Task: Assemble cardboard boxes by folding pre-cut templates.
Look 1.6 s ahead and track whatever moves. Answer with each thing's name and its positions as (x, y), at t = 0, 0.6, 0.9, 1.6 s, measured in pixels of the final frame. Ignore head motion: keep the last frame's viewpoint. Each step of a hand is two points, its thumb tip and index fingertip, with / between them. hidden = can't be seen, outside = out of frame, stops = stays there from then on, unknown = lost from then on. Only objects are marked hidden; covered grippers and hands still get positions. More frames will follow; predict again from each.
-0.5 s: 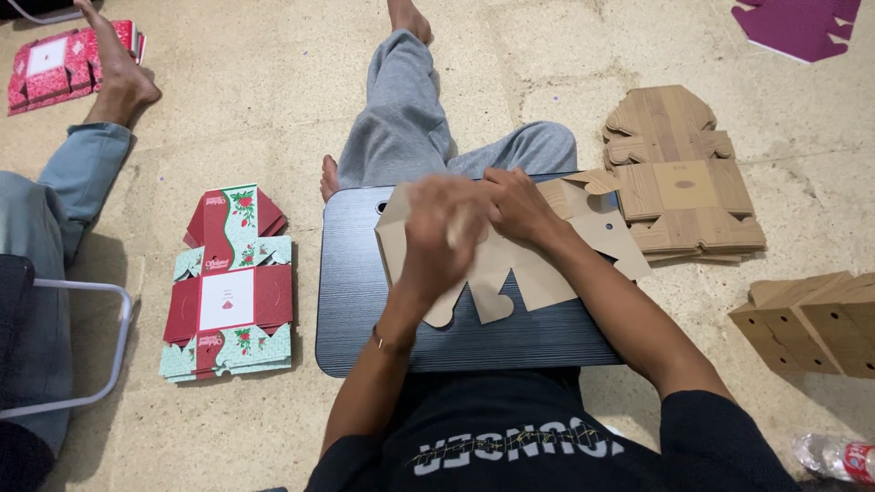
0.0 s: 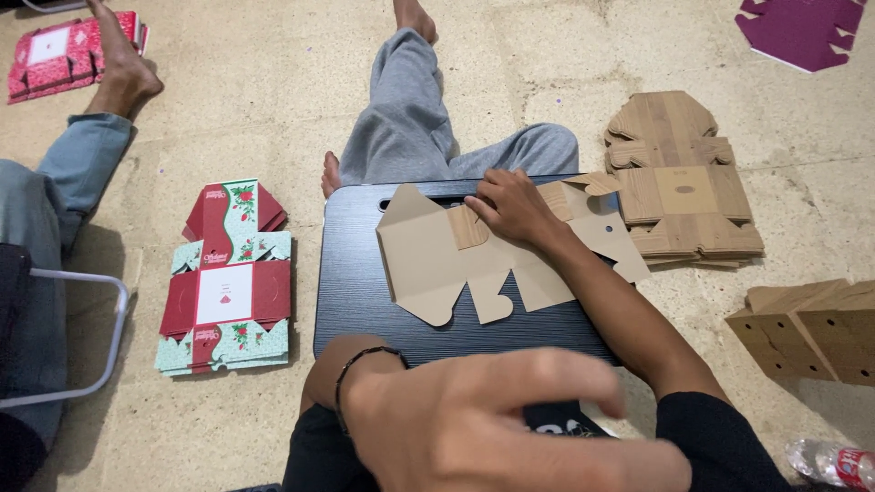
brown cardboard box template: (509, 254) (511, 255) (510, 252) (513, 234)
left hand: (582, 487)/(594, 482) (478, 184)/(496, 165) (468, 199)/(466, 194) (417, 162)/(411, 165)
right hand: (467, 201)/(484, 206) (484, 193)/(490, 200) (474, 193)/(486, 199) (489, 170)/(502, 176)

